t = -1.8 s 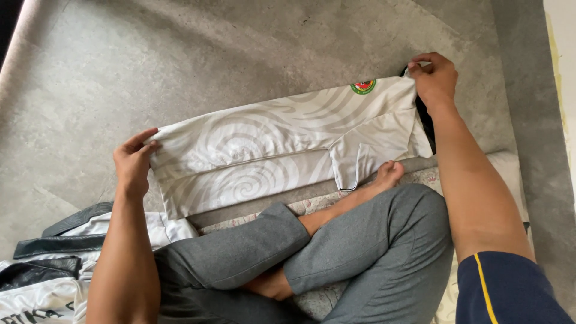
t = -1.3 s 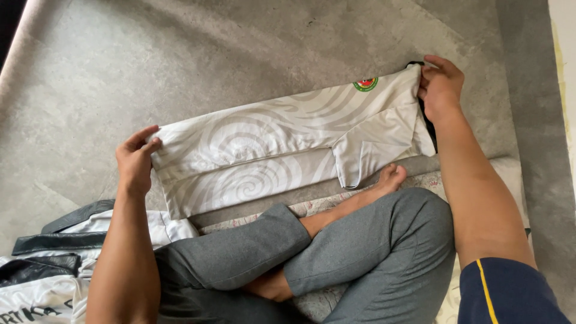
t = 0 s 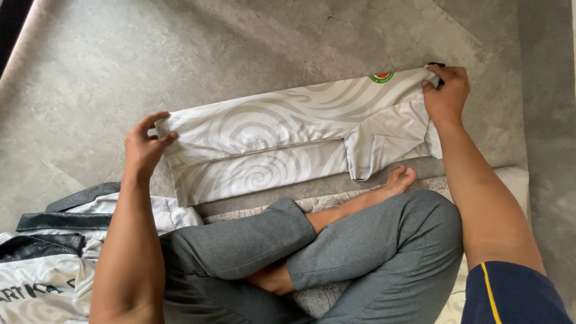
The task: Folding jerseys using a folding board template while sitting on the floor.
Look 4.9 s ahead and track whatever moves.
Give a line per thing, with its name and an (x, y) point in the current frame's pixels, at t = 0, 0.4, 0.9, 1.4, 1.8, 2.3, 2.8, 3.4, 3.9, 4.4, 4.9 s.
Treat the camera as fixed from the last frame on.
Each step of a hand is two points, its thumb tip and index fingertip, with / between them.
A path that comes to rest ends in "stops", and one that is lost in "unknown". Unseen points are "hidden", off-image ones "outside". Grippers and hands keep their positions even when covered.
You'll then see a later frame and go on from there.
white swirl-patterned jersey with black collar and round crest: (304, 138) (306, 137) (311, 136) (309, 147) (303, 151) (305, 151) (305, 148) (305, 152) (299, 145) (300, 140) (310, 141)
left hand: (176, 138)/(167, 114) (175, 133)/(155, 119) (183, 146)/(150, 115) (178, 168)/(157, 137) (178, 176)/(158, 147) (178, 164)/(156, 145) (180, 169)/(153, 143) (177, 147)/(157, 122) (161, 129)/(157, 123) (188, 119)/(160, 96) (227, 142)/(198, 103)
right hand: (428, 85)/(429, 68) (453, 75)/(445, 60) (439, 75)/(442, 70) (343, 154)/(355, 143) (348, 150)/(348, 140) (349, 161)/(353, 146) (353, 159)/(349, 149) (381, 113)/(377, 104) (431, 86)/(424, 76) (402, 86)/(406, 65) (388, 105)/(404, 73)

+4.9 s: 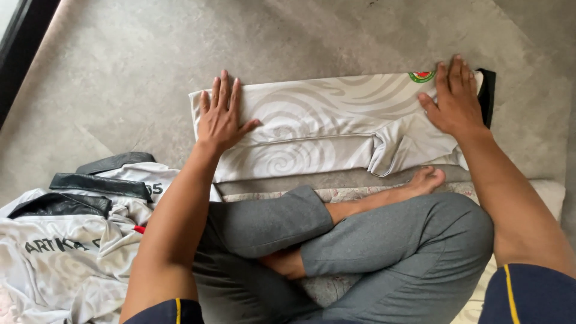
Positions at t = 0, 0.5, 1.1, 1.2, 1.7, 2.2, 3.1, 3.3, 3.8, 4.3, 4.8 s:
white swirl-patterned jersey with black collar and round crest: (340, 126) (338, 132) (335, 133) (333, 133) (334, 130) (333, 131) (308, 129) (313, 128) (311, 123) (314, 122) (315, 117)
left hand: (260, 120)/(235, 80) (282, 148)/(279, 140) (279, 151)/(277, 140) (281, 144)/(278, 125) (271, 139)/(255, 95) (260, 134)/(236, 93) (198, 112)/(159, 75) (263, 118)/(251, 86) (349, 163)/(345, 136) (368, 165)/(365, 150) (354, 116)/(348, 103)
right hand: (423, 96)/(443, 64) (358, 145)/(359, 136) (360, 142)/(365, 135) (354, 135)/(359, 120) (377, 116)/(394, 83) (411, 104)/(450, 77) (409, 139)/(418, 112) (402, 159)/(403, 130) (379, 152)/(378, 123) (424, 129)/(414, 119) (433, 93)/(443, 76)

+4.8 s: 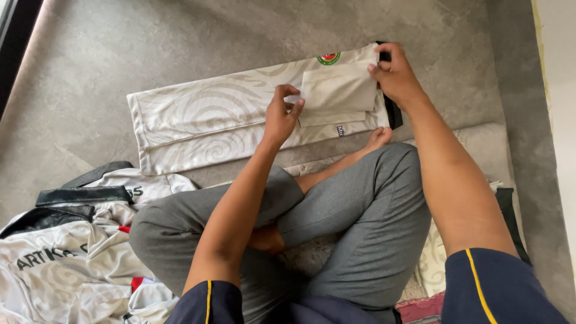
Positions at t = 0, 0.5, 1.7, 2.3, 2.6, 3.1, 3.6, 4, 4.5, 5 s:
white swirl-patterned jersey with black collar and round crest: (265, 112) (264, 112) (262, 109) (259, 110) (260, 111) (258, 112) (258, 112) (264, 109) (317, 97) (315, 101)
left hand: (302, 103)/(294, 92) (302, 102)/(305, 90) (300, 104)/(305, 94) (302, 110)/(304, 95) (304, 110)/(305, 95) (299, 112)/(305, 96) (310, 118)/(301, 90) (314, 117)/(305, 85) (290, 110)/(258, 78) (174, 140)/(168, 157)
right hand: (372, 69)/(377, 51) (362, 76)/(358, 69) (367, 103)/(366, 99) (351, 115)/(354, 114) (326, 118)/(323, 110) (346, 113)/(351, 117) (314, 114)/(326, 78) (329, 108)/(332, 75) (396, 96)/(383, 53) (341, 105)/(361, 85)

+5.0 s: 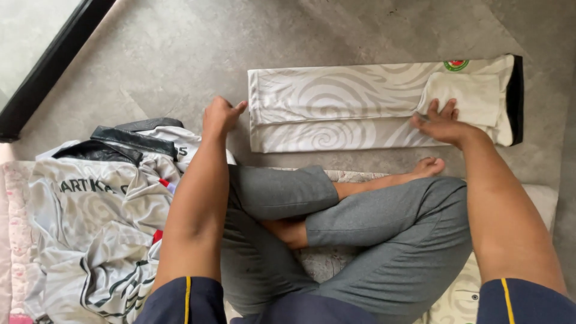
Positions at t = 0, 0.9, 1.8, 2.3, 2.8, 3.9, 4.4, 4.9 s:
white swirl-patterned jersey with black collar and round crest: (385, 107) (387, 106) (396, 106) (396, 105) (400, 101) (383, 104) stops
left hand: (244, 105)/(232, 119) (268, 116)/(261, 118) (297, 98)/(286, 92) (309, 95)/(308, 95) (304, 110)/(297, 104) (295, 108)/(278, 100) (298, 108)/(284, 104) (297, 105)/(290, 104)
right hand: (414, 117)/(435, 105) (299, 119)/(302, 100) (302, 115)/(299, 105) (315, 111)/(320, 103) (351, 107)/(356, 103) (338, 107)/(344, 103) stops

